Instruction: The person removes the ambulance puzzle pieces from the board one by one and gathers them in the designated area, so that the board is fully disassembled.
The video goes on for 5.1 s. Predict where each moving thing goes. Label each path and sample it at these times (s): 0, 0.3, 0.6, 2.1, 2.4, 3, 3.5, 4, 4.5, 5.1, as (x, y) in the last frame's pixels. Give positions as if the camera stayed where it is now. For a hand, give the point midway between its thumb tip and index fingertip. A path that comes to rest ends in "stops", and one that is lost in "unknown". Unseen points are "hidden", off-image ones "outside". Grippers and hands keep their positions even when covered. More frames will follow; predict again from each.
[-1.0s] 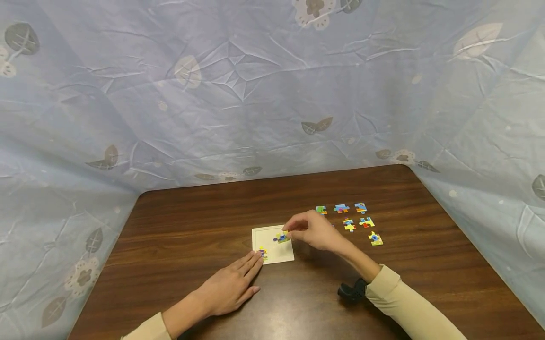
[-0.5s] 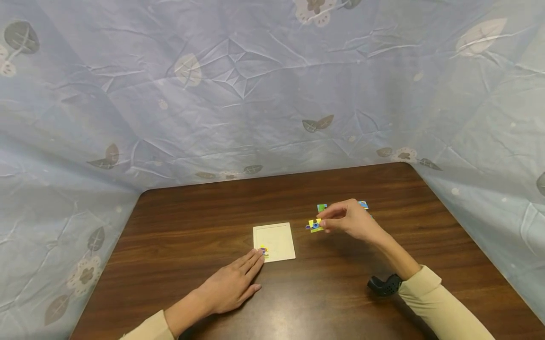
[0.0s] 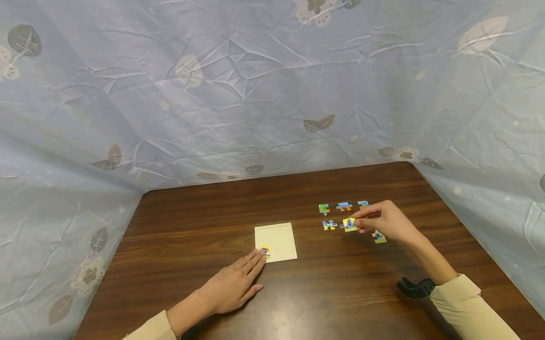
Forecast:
yellow and blue puzzle edge piece: (350, 225) (357, 234) (358, 237) stops
right hand: (352, 221) (358, 230) (359, 233) (358, 236) (358, 237) (358, 235) (343, 208) (287, 223) (265, 247) (265, 252)

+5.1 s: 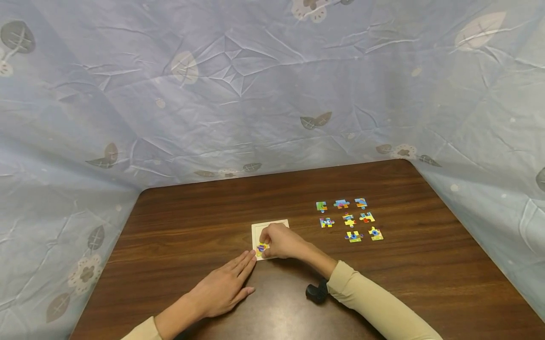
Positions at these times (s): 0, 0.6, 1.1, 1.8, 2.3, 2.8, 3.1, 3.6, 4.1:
yellow and purple puzzle corner piece: (262, 249) (261, 249) (263, 248) (283, 233) (304, 227) (326, 232) (330, 234) stops
right hand: (262, 249) (262, 245) (262, 242) (283, 229) (306, 224) (326, 227) (331, 228) (330, 231) (332, 233)

